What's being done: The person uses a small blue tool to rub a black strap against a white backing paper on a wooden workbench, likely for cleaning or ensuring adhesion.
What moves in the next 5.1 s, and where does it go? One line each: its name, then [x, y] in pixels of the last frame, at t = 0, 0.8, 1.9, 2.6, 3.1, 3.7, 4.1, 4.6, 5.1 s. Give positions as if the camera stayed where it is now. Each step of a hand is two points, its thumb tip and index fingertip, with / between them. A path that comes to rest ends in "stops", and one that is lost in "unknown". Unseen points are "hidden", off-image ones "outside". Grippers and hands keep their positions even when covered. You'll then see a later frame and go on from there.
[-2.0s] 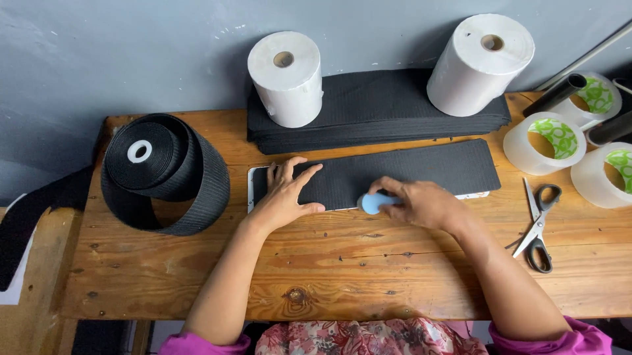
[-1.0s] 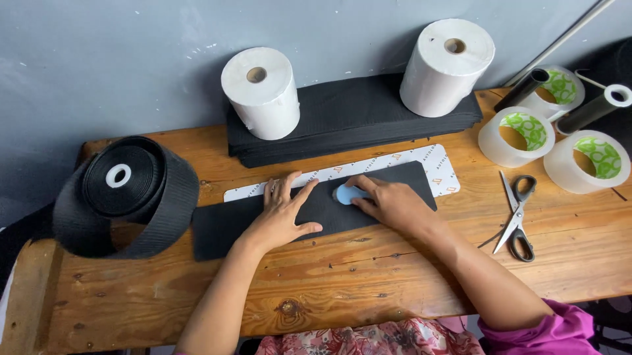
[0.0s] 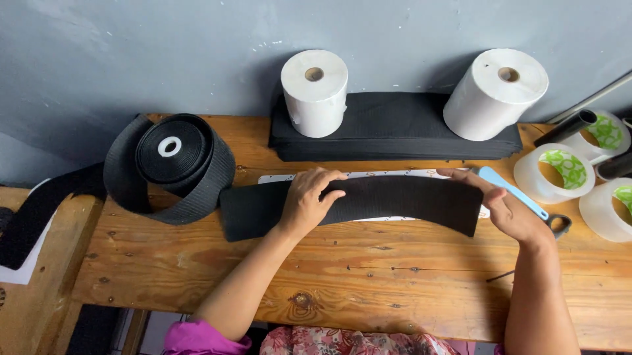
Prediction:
black strap piece: [354, 198] [398, 166] [397, 182] [398, 170] [394, 176] [382, 186] [382, 204] [390, 184] [389, 177]
left hand: [343, 192]/[342, 178] [286, 175]/[284, 161] [284, 166]/[285, 153] [280, 158]/[288, 159] [277, 159]/[285, 156] [272, 155]/[282, 154] [275, 187]/[284, 173] [280, 181]/[283, 167] [279, 173]/[281, 160]
right hand: [500, 189]/[443, 174] [507, 173]/[500, 162] [507, 193]/[498, 182] [517, 173]/[533, 140] [530, 183]/[505, 165] [508, 183]/[487, 176] [517, 171]/[519, 175] [499, 183]/[528, 192] [509, 182]/[513, 180]

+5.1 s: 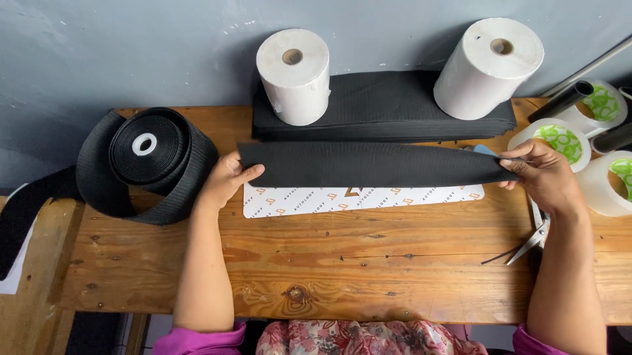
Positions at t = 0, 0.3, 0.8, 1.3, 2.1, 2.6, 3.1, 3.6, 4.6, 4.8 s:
black strap piece: [378, 165] [382, 162] [377, 172] [371, 167] [372, 169] [379, 179] [374, 170] [380, 184] [370, 187] [375, 192]
small blue brush: [491, 153] [491, 153] [491, 153] [491, 153] [491, 153] [491, 153] [491, 153] [491, 153] [513, 156] [493, 159]
left hand: [262, 168]/[264, 153] [260, 163]/[267, 148] [264, 164]/[266, 156] [263, 165]/[264, 154] [265, 169]/[265, 157] [257, 174]/[265, 167] [262, 164]/[263, 155] [271, 179]/[281, 167] [273, 179]/[281, 170] [278, 183]/[283, 172]
right hand: [503, 163]/[507, 160] [506, 166]/[510, 164] [496, 167]/[498, 166] [484, 171]/[502, 170] [478, 172]/[486, 170] [496, 184]/[488, 166] [489, 165]/[485, 163] [496, 174]/[490, 166] [507, 167]/[508, 151] [506, 164]/[500, 153]

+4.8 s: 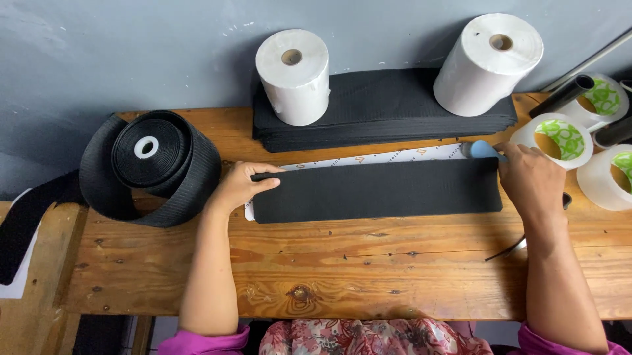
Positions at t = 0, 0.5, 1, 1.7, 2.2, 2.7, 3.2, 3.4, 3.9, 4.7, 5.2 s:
black strap piece: [376, 190] [368, 194] [380, 208] [379, 207] [381, 213] [382, 215] [383, 215] [391, 210] stops
small blue brush: [495, 154] [410, 166] [333, 177] [347, 156] [345, 169] [342, 181] [331, 186] [361, 183] [379, 176] [378, 176] [356, 174]
left hand: [279, 183]/[284, 172] [298, 186]/[301, 165] [320, 206]/[316, 177] stops
right hand: [507, 160]/[501, 150] [417, 179]/[411, 149] [340, 180]/[337, 175] [351, 165]/[355, 160] [344, 175]/[352, 169] [343, 185]/[343, 179] [332, 187]/[328, 184] [364, 184]/[360, 181] [381, 176]/[377, 175] [378, 180]/[375, 174] [358, 177]/[356, 170]

